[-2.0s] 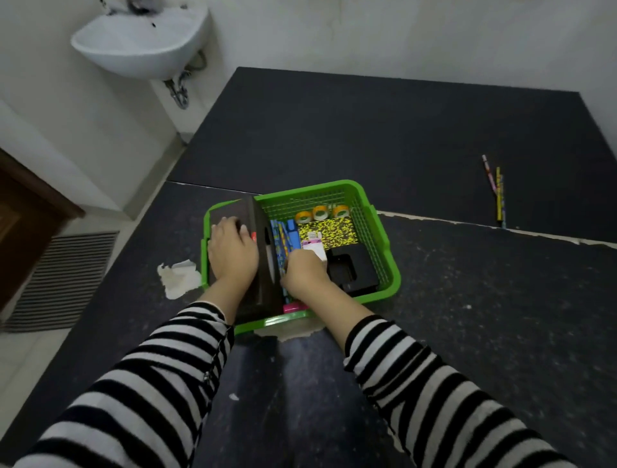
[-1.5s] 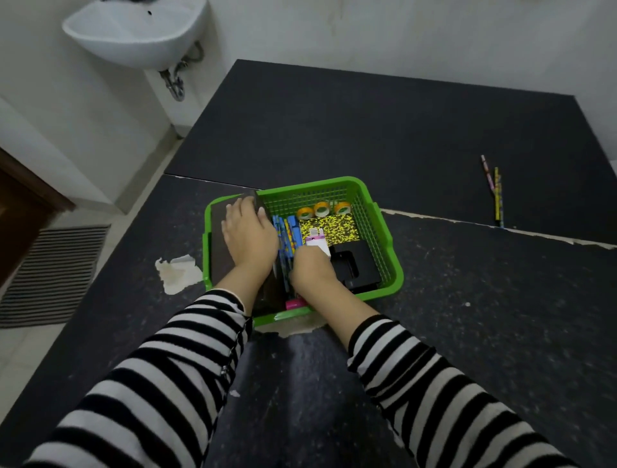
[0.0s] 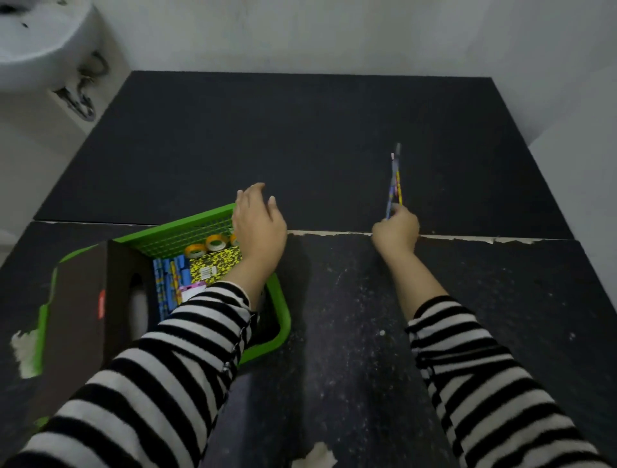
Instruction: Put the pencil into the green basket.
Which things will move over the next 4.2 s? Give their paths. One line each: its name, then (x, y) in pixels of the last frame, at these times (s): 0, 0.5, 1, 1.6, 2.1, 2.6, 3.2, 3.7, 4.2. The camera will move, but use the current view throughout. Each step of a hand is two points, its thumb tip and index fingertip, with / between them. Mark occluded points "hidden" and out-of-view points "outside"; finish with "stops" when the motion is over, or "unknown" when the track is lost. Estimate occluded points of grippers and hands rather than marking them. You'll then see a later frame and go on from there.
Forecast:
brown tissue box: (94, 318) (120, 314) (114, 319) (96, 309) (96, 309) (96, 309) (112, 317) (91, 295) (91, 295)
blue patterned pencil: (393, 181) (142, 299) (126, 325) hidden hidden hidden hidden hidden hidden
yellow pencil: (399, 185) (399, 185) (399, 185) (399, 185) (394, 190) (326, 180) (159, 302) (182, 314) (182, 314)
left hand: (268, 198)/(260, 184) (83, 263)/(80, 251) (79, 273)/(90, 269) (261, 197)/(258, 192) (309, 180)/(302, 175) (230, 202)/(222, 193) (84, 270)/(82, 261) (170, 211)/(163, 201) (302, 163)/(293, 152)
right hand: (386, 223)/(390, 209) (171, 322)/(183, 321) (174, 328)/(178, 321) (332, 211)/(336, 194) (393, 215)/(406, 213) (315, 219)/(319, 218) (162, 340)/(181, 327) (223, 244)/(226, 245) (370, 196)/(382, 181)

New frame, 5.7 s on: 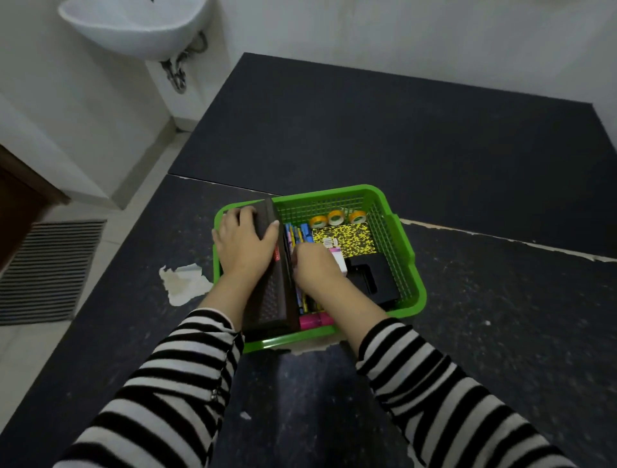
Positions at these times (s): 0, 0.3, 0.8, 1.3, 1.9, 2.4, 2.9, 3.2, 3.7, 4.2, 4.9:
blue highlighter: (307, 234) (307, 234) (307, 234) (307, 234) (308, 238) (312, 222) (323, 297) (324, 304) stops
right hand: (302, 264)/(298, 259) (318, 221)/(310, 215) (309, 221)/(297, 218) (307, 217)/(290, 215) (312, 223)/(302, 213) (308, 215)/(310, 204) (349, 297)/(341, 287) (352, 296)/(339, 295) (305, 226)/(304, 227) (288, 225)/(304, 240) (288, 234)/(292, 243)

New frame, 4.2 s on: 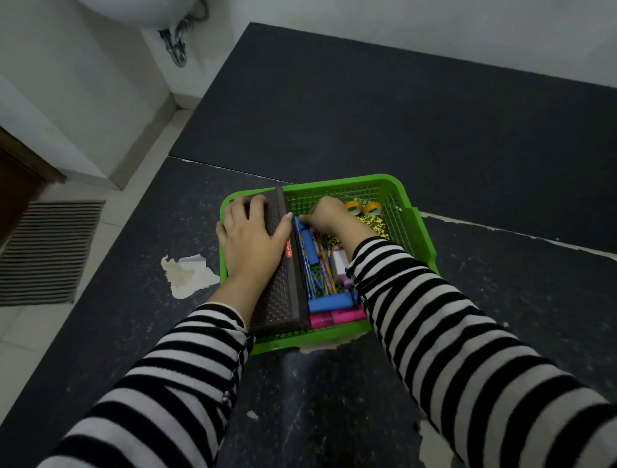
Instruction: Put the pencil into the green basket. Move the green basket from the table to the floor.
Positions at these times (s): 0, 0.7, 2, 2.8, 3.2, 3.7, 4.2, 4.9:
green plastic basket: (326, 262) (326, 262) (326, 262) (341, 271) (430, 318) outside outside outside
brown tissue box: (273, 262) (273, 262) (268, 261) outside stops
blue highlighter: (308, 246) (311, 254) (344, 306) stops
left hand: (287, 215)/(262, 203) (286, 216)/(262, 204) (278, 224)/(239, 216) (284, 242)/(233, 260) (391, 274)/(326, 266) outside/(522, 431) outside outside
right hand: (298, 215)/(315, 231) (299, 224)/(302, 234) (329, 271)/(331, 268) (440, 290)/(451, 282) (544, 387)/(559, 384) outside unknown

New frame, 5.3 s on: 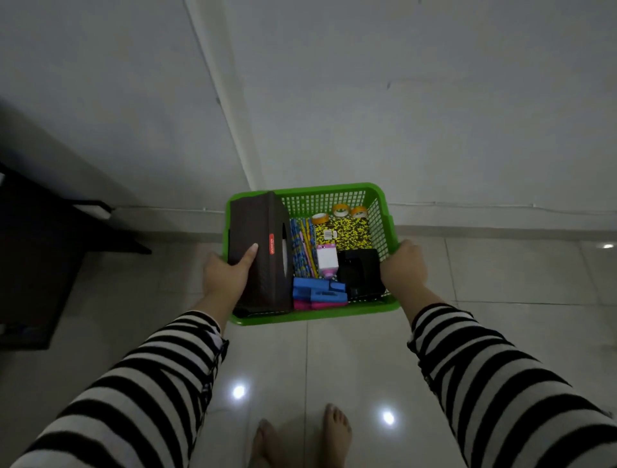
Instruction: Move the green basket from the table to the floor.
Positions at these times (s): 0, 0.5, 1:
green plastic basket: (311, 254) (317, 272) (310, 268)
left hand: (256, 242)/(231, 261) (283, 269)/(266, 275) (280, 264)/(266, 267)
right hand: (389, 262)/(402, 252) (371, 283)/(373, 278) (353, 275)/(356, 272)

